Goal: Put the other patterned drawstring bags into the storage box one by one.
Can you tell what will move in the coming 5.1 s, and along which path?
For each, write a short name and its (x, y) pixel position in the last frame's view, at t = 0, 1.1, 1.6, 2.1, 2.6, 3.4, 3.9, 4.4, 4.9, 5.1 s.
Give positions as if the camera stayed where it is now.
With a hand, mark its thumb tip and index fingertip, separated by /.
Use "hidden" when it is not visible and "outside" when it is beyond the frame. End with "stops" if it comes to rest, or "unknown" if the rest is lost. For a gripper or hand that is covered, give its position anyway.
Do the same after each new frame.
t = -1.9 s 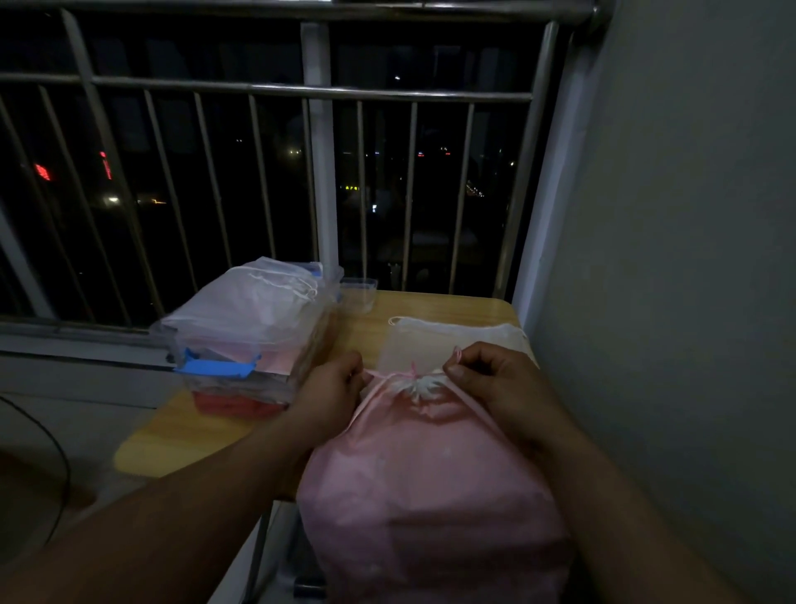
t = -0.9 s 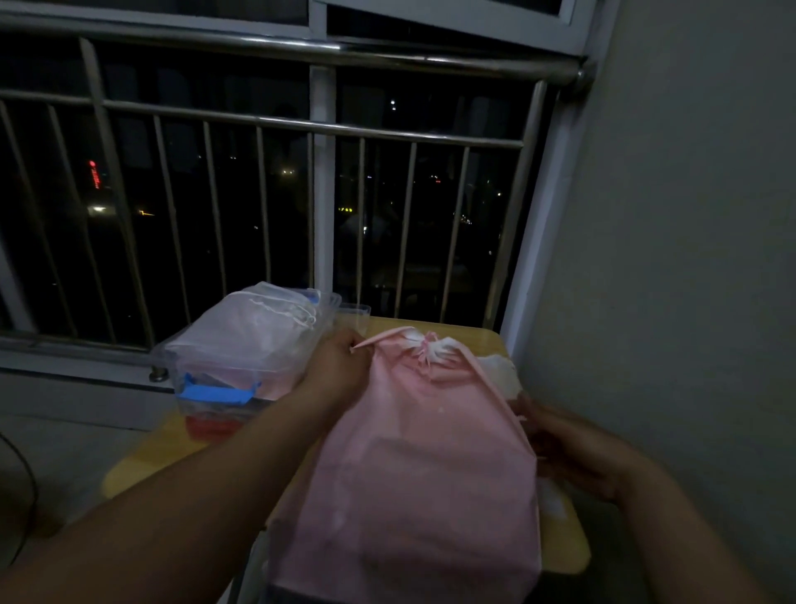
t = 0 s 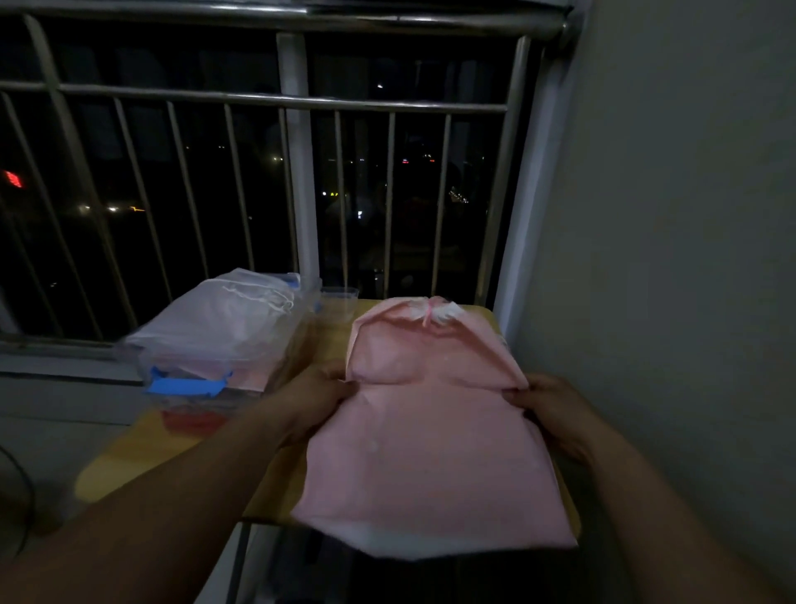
pink drawstring bag: (433, 430) (430, 406) (248, 273) (269, 309) (253, 321) (237, 307) (227, 308) stops
white translucent drawstring bag: (326, 358) (326, 358) (326, 358) (326, 358) (326, 358) (326, 358) (326, 358) (440, 396) (436, 423) (435, 434)
left hand: (356, 387)/(374, 387) (352, 375)/(355, 346) (157, 266)/(138, 249) (256, 319)/(248, 272) (266, 335)/(256, 313) (244, 319)/(241, 303) (403, 357)/(392, 342) (372, 375)/(360, 369) (366, 390)/(358, 400) (369, 386)/(367, 389)
right hand: (507, 401)/(494, 390) (483, 377)/(486, 367) (273, 182)/(291, 182) (230, 255)/(244, 282) (225, 311)/(229, 305) (232, 289)/(235, 261) (440, 353)/(449, 342) (482, 394)/(511, 386) (509, 409)/(510, 409) (515, 436)/(519, 435)

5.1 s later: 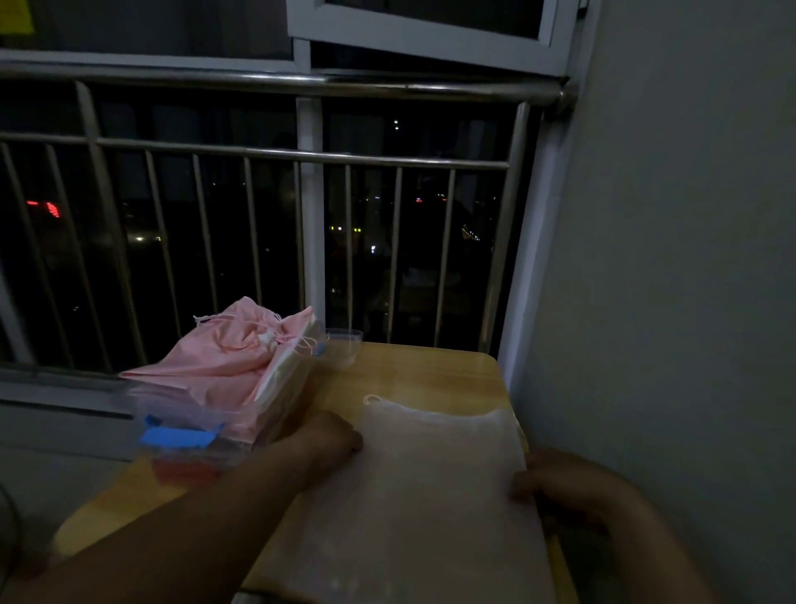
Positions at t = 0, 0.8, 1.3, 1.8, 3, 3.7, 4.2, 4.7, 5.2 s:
white translucent drawstring bag: (423, 501) (412, 526) (409, 535) outside outside outside (329, 598) outside (359, 603)
left hand: (362, 438)/(361, 441) (354, 404)/(376, 413) (333, 409)/(341, 419) (273, 415)/(268, 436) (370, 357)/(392, 391) (355, 317)/(366, 339) (383, 346)/(392, 354) (377, 456)/(378, 471) (380, 476)/(376, 482)
right hand: (512, 501)/(517, 500) (495, 420)/(477, 425) (499, 418)/(486, 424) (502, 448)/(499, 455) (372, 341)/(352, 361) (370, 465)/(360, 480) (363, 467)/(354, 483) (381, 469)/(377, 490) (385, 461)/(385, 470)

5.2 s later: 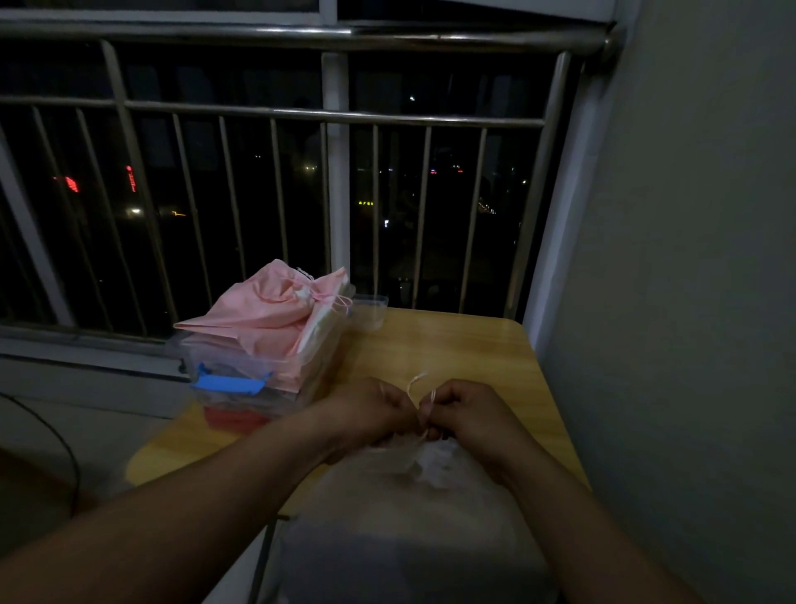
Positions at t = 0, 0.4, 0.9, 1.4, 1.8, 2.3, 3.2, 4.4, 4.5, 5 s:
white translucent drawstring bag: (417, 526) (422, 526) (420, 531) (419, 523) (440, 506) (447, 476) (463, 418) (387, 299) (336, 267) (303, 319)
left hand: (421, 424)/(416, 431) (424, 419)/(411, 428) (421, 428)/(420, 430) (398, 400)/(391, 411) (380, 384)/(378, 401) (372, 328)/(373, 345) (381, 407)/(401, 396) (285, 293)/(306, 282) (235, 268)/(252, 253) (284, 304)/(254, 290)
right hand: (425, 412)/(425, 419) (420, 409)/(420, 408) (416, 409)/(416, 407) (425, 399)/(424, 404) (438, 387)/(443, 406) (475, 429)/(471, 434) (523, 404)/(512, 395) (438, 257)/(442, 226) (377, 215)/(376, 208) (275, 284)/(279, 273)

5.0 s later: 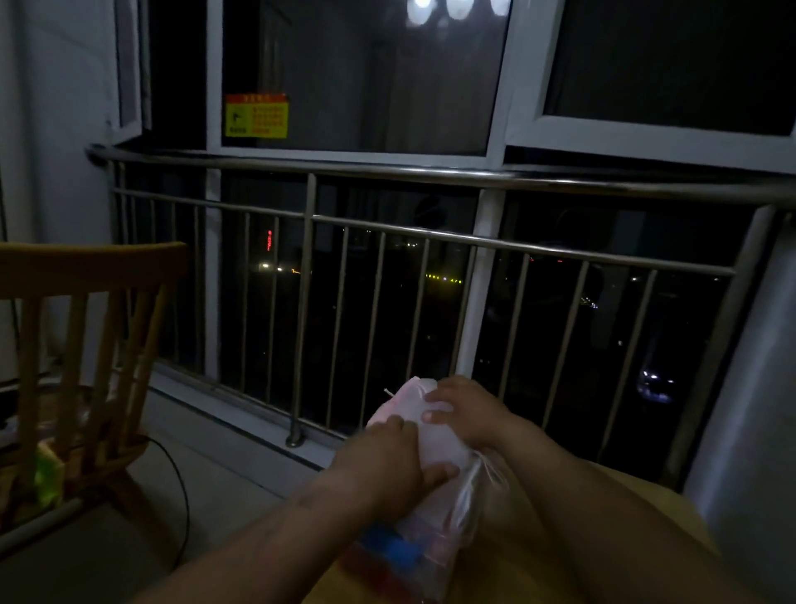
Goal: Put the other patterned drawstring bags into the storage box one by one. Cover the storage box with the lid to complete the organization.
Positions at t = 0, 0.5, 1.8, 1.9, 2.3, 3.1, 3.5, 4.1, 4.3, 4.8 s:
pink drawstring bag: (388, 411) (388, 411) (433, 544) (450, 565) (496, 588) hidden hidden hidden hidden (503, 576)
white translucent drawstring bag: (438, 451) (431, 487) (462, 472) (486, 484) (538, 513) (527, 511) stops
clear storage box with blue latches: (420, 542) (420, 542) (462, 537) (491, 556) (535, 597) (514, 564) stops
clear lid with blue handle: (475, 430) (475, 430) (475, 430) (475, 430) (475, 430) (455, 437) (453, 442) (497, 388) (525, 389) (565, 345)
left hand: (451, 464)/(412, 428) (427, 524)/(392, 524) (411, 464)/(367, 432) (430, 473)/(387, 443) (458, 492)/(443, 443) (432, 423)/(436, 403) (425, 450)/(429, 439) (473, 379)/(475, 374) (492, 381)/(489, 367) (517, 283)/(503, 278)
right hand: (424, 416)/(424, 399) (415, 466)/(420, 457) (530, 492)/(530, 450) (574, 503)/(571, 453) (686, 533)/(691, 489) (491, 412)/(491, 416) (486, 463)/(464, 451) (542, 393)/(546, 394) (612, 395)/(613, 394) (745, 299)/(761, 289)

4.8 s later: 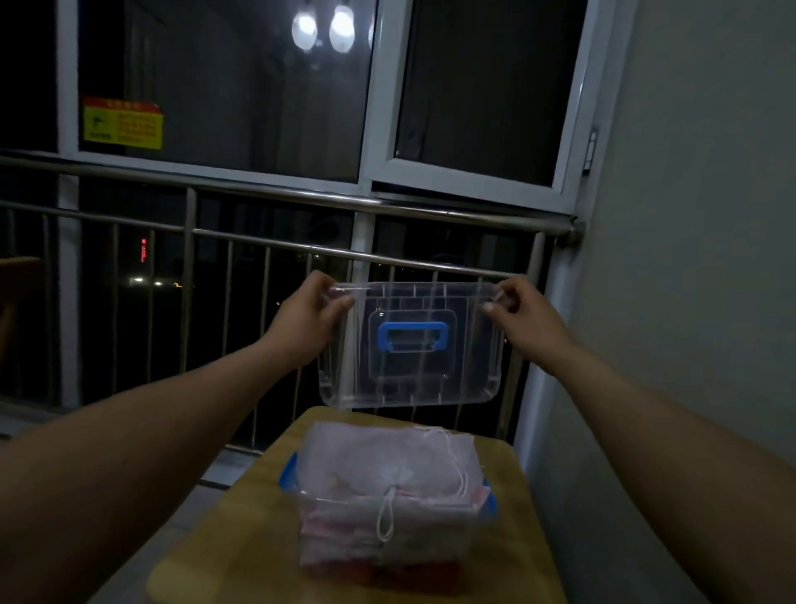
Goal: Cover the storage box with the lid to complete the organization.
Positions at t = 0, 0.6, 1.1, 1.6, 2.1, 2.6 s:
pink drawstring bag: (361, 517) (361, 517) (361, 517) (361, 517) (361, 517) (354, 494)
clear lid with blue handle: (413, 342) (391, 431) (394, 453) (391, 465) (384, 469) (385, 434)
left hand: (350, 297)/(341, 294) (328, 401)/(323, 418) (333, 419)/(327, 434) (328, 426)/(312, 456) (313, 452)/(307, 452) (322, 419)/(318, 424)
right hand: (485, 303)/(493, 297) (447, 403)/(449, 414) (456, 431)/(455, 440) (459, 435)/(463, 460) (463, 456)/(473, 439) (459, 441)/(465, 419)

